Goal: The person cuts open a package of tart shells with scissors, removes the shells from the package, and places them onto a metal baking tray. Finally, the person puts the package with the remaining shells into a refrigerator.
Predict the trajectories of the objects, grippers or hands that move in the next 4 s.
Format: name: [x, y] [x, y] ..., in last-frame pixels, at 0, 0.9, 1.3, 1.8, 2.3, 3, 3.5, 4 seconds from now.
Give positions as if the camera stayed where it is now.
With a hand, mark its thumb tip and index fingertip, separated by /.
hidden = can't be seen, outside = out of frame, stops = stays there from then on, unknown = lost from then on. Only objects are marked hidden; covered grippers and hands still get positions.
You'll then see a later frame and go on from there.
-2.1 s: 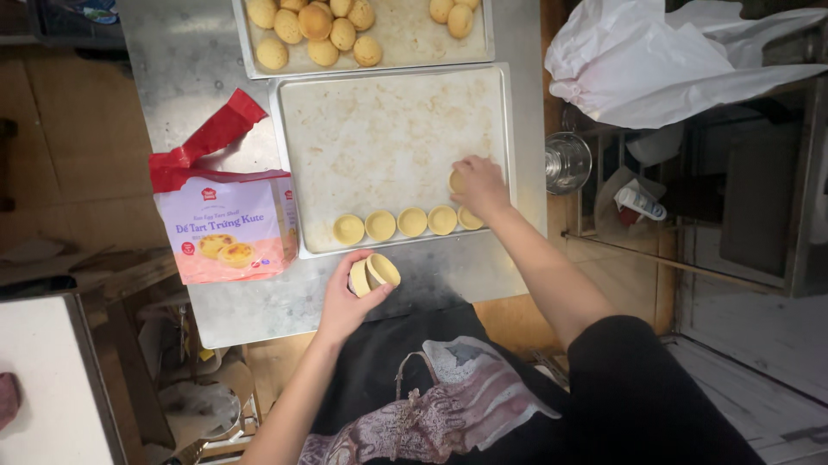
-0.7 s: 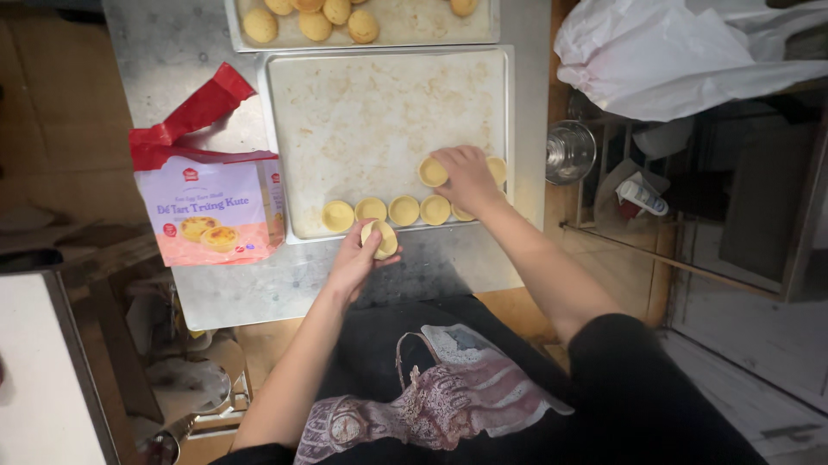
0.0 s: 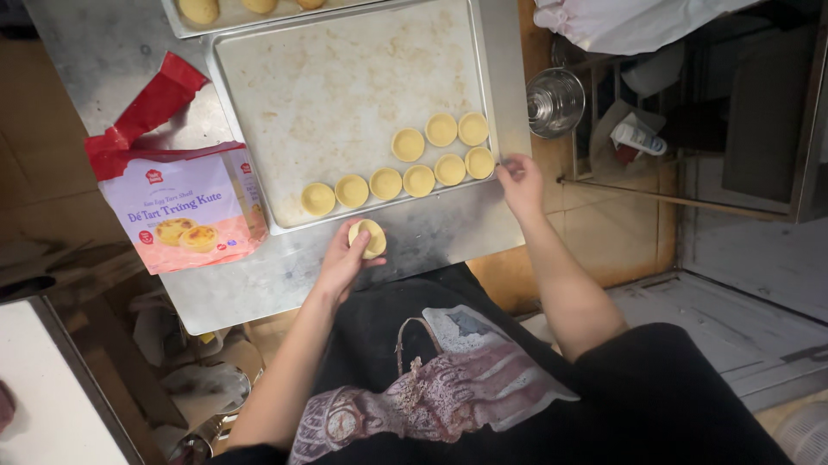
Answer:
yellow tart shell: [480, 163] [454, 28] [452, 14] stops
yellow tart shell: [369, 239] [356, 240] [410, 211] [431, 246] [484, 166] stops
yellow tart shell: hidden hidden hidden hidden [394, 251] [422, 246] [424, 253] [424, 260]
yellow tart shell: [364, 240] [353, 242] [402, 212] [422, 246] [387, 250] [414, 248] [416, 254] [416, 260]
left hand: [366, 229]/[370, 222] [350, 230]/[356, 219] [384, 197]/[402, 190] [421, 249]/[423, 228] [387, 255]/[387, 229] [423, 262]/[419, 233] [424, 267]/[421, 238] [424, 273]/[421, 244]
right hand: [499, 170]/[509, 158] [469, 29]/[475, 18] [437, 185]/[432, 133] [431, 269]/[423, 229] [471, 180]/[486, 148] [424, 273]/[411, 234] [426, 278]/[414, 238] [427, 285]/[419, 246]

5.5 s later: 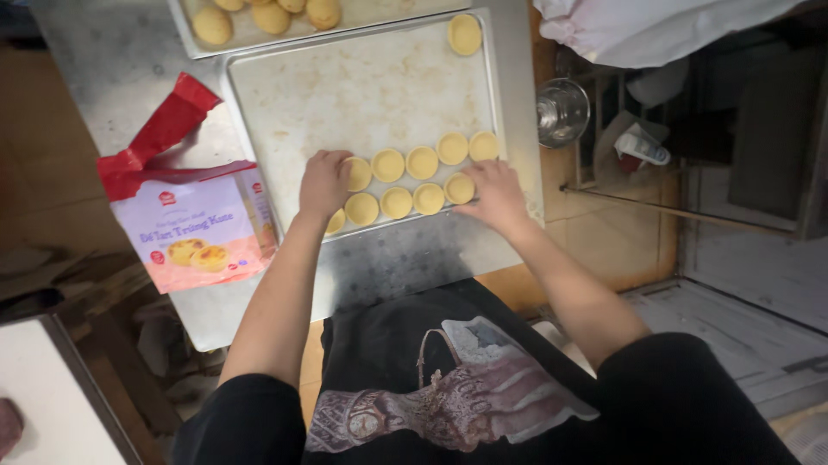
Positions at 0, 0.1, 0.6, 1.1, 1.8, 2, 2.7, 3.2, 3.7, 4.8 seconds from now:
yellow tart shell: [459, 189] [457, 191] [454, 96] [411, 43] stops
yellow tart shell: [428, 199] [428, 199] [428, 199] [428, 199] [428, 199] [429, 198] [428, 198] [438, 177] [374, 49] [376, 54]
left hand: [347, 162]/[349, 157] [347, 167]/[343, 152] [329, 253]/[313, 237] [413, 251]/[406, 225] [425, 223]/[428, 204] [424, 223]/[427, 204] [422, 219]/[419, 196] [438, 204]/[436, 194] [381, 88]/[372, 54] [304, 252]/[291, 234]
right hand: [460, 207]/[466, 174] [456, 214]/[459, 176] [453, 121]/[458, 77] [439, 92]/[441, 51] [498, 206]/[500, 187] [501, 200]/[501, 183] [499, 197]/[497, 184] [505, 195]/[503, 183] [523, 203]/[524, 191] [492, 123]/[495, 111]

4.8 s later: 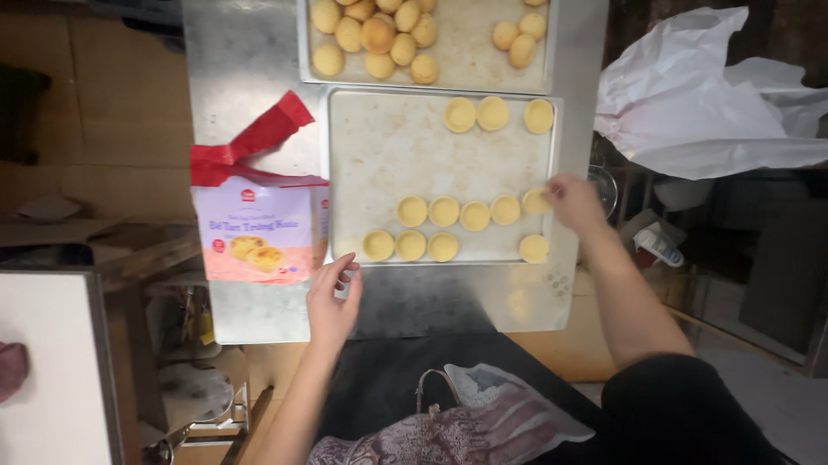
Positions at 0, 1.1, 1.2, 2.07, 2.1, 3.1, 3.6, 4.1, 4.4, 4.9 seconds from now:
purple and pink tart shell package: [261, 225] [269, 225] [269, 231] [260, 239] [261, 242] [254, 245] stops
yellow tart shell: [536, 201] [411, 128] stops
yellow tart shell: hidden hidden hidden hidden hidden [323, 275] [447, 333] [504, 318] [483, 251] [474, 253]
yellow tart shell: hidden hidden hidden hidden hidden hidden hidden [453, 318] [425, 304] [480, 325]
yellow tart shell: hidden hidden hidden hidden hidden [308, 279] [420, 327] [436, 315] [412, 305] [465, 323]
left hand: [357, 274]/[350, 255] [292, 282]/[310, 277] [294, 273]/[312, 269] [265, 285]/[275, 280] [266, 286]/[276, 280] [312, 305]/[305, 262] [444, 348]/[443, 308] [454, 321]/[450, 294] [428, 307]/[418, 283] [483, 331]/[479, 306]
right hand: [543, 195]/[548, 185] [321, 214]/[317, 203] [317, 225]/[311, 211] [312, 241]/[311, 231] [316, 241]/[312, 229] [325, 305]/[333, 280] [443, 362]/[443, 315] [501, 338]/[502, 297] [471, 263]/[486, 233] [486, 349]/[480, 306]

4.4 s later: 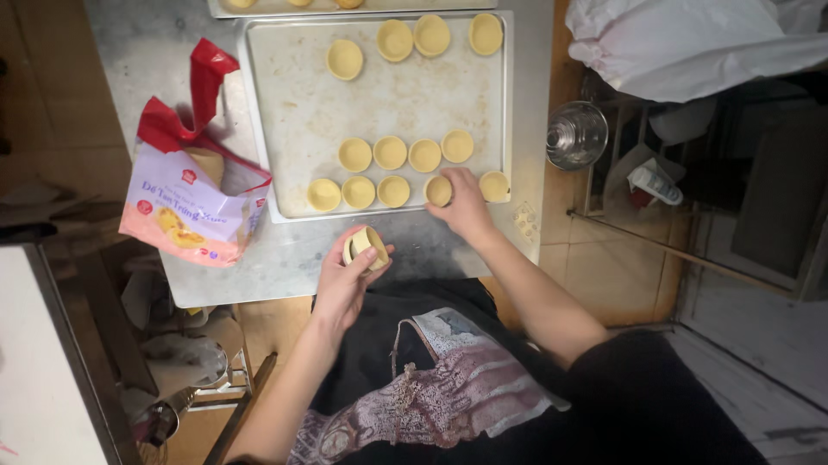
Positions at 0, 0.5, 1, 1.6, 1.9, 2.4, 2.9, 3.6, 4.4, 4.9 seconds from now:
yellow tart shell: [373, 248] [429, 264] [462, 199] [459, 185] stops
yellow tart shell: hidden hidden [392, 243] [445, 256] [460, 264] [494, 178] [490, 146] stops
yellow tart shell: hidden hidden hidden hidden hidden [434, 242] [399, 234] [317, 156] stops
yellow tart shell: [358, 249] [414, 264] [380, 246] [431, 255] [440, 261] [420, 242] [384, 242] [271, 240] [489, 110] [492, 108]
left hand: [373, 250]/[366, 227] [433, 271]/[431, 247] [403, 252]/[395, 227] [452, 261]/[451, 235] [457, 266]/[460, 244] [434, 244]/[429, 219] [391, 233]/[395, 217] [248, 228]/[275, 217] [377, 215]/[372, 199] [248, 255]/[244, 246]
right hand: [428, 206]/[441, 172] [435, 288]/[424, 243] [454, 221]/[461, 183] [448, 283]/[440, 239] [462, 287]/[457, 241] [488, 195]/[495, 157] [433, 235]/[432, 168] [315, 182]/[310, 134] [470, 129]/[496, 94] [376, 120]/[373, 111]

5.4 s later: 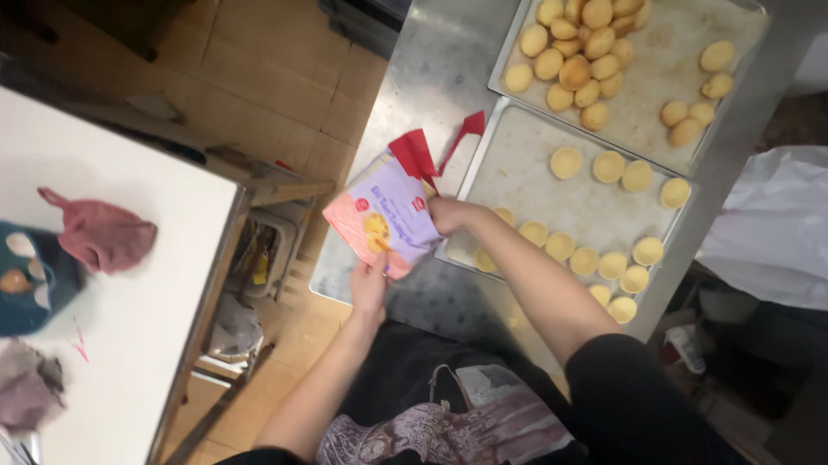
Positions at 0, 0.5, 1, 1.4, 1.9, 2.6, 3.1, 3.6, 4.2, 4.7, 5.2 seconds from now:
yellow tart shell: hidden hidden hidden [509, 281] [613, 326] [626, 235] stops
yellow tart shell: hidden hidden hidden hidden [585, 330] [584, 298] [583, 302] [600, 223] stops
yellow tart shell: hidden hidden hidden hidden hidden hidden hidden [540, 267] [524, 267] [580, 212] [573, 212]
yellow tart shell: hidden hidden hidden hidden hidden hidden hidden hidden hidden [472, 242] [500, 268]
yellow tart shell: hidden hidden [445, 197] [493, 279] [572, 323] [571, 298] [564, 297] [528, 267] [502, 265] [465, 240] [495, 265]
left hand: [383, 253]/[386, 253] [385, 255]/[387, 250] [383, 257]/[384, 252] [475, 292]/[473, 257] [584, 345]/[587, 315] [589, 313]/[575, 280] [591, 327]/[588, 286] [549, 288]/[536, 248] [511, 265]/[514, 248] [470, 239]/[468, 223] [504, 272]/[499, 248]
right hand: [419, 236]/[419, 228] [414, 242]/[412, 227] [441, 223]/[441, 188] [502, 311]/[509, 258] [611, 350]/[626, 303] [591, 302]/[585, 273] [585, 305]/[568, 280] [589, 236]/[609, 205] [521, 287]/[527, 244] [559, 222]/[586, 191] [521, 280]/[529, 238]

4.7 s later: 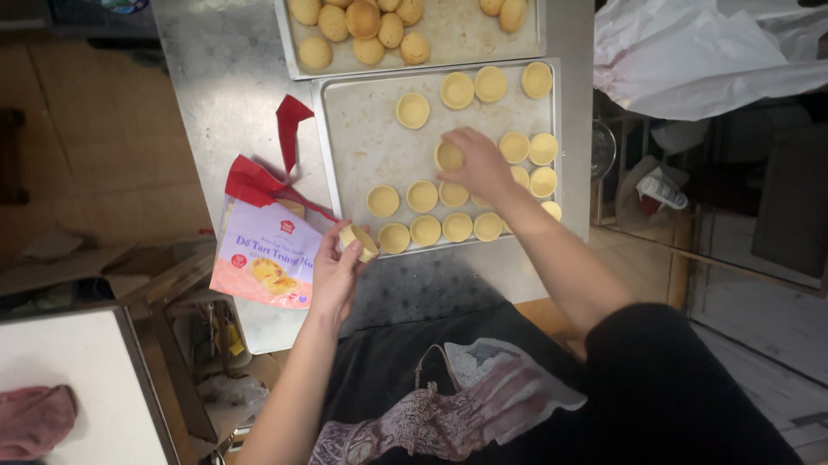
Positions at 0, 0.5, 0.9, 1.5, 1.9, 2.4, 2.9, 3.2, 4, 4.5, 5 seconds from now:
yellow tart shell: [413, 110] [413, 110] [413, 110] [413, 110] [413, 110] [413, 110] [413, 110] [413, 110] [413, 110] [421, 93] [424, 93]
yellow tart shell: [365, 240] [401, 251] [417, 278] [408, 156] stops
yellow tart shell: hidden hidden hidden [365, 272] [379, 272] [383, 264] [375, 161] stops
yellow tart shell: [354, 244] [392, 256] [406, 283] [355, 276] [366, 277] [365, 270] [328, 275] [359, 269] [563, 117] [551, 115] [543, 119]
left hand: [356, 242]/[351, 225] [400, 258]/[390, 233] [412, 286]/[412, 261] [365, 283]/[358, 256] [373, 281]/[367, 253] [383, 280]/[375, 247] [338, 281]/[329, 252] [360, 270]/[354, 246] [397, 141]/[387, 135] [414, 132]/[394, 106] [296, 266]/[288, 258]
right hand: [436, 176]/[444, 133] [424, 254]/[409, 211] [423, 304]/[410, 263] [394, 179]/[407, 137] [378, 302]/[357, 255] [384, 295]/[368, 250] [374, 183]/[368, 144] [375, 190]/[380, 159] [538, 133]/[557, 107] [533, 129]/[546, 95] [453, 173]/[456, 152]

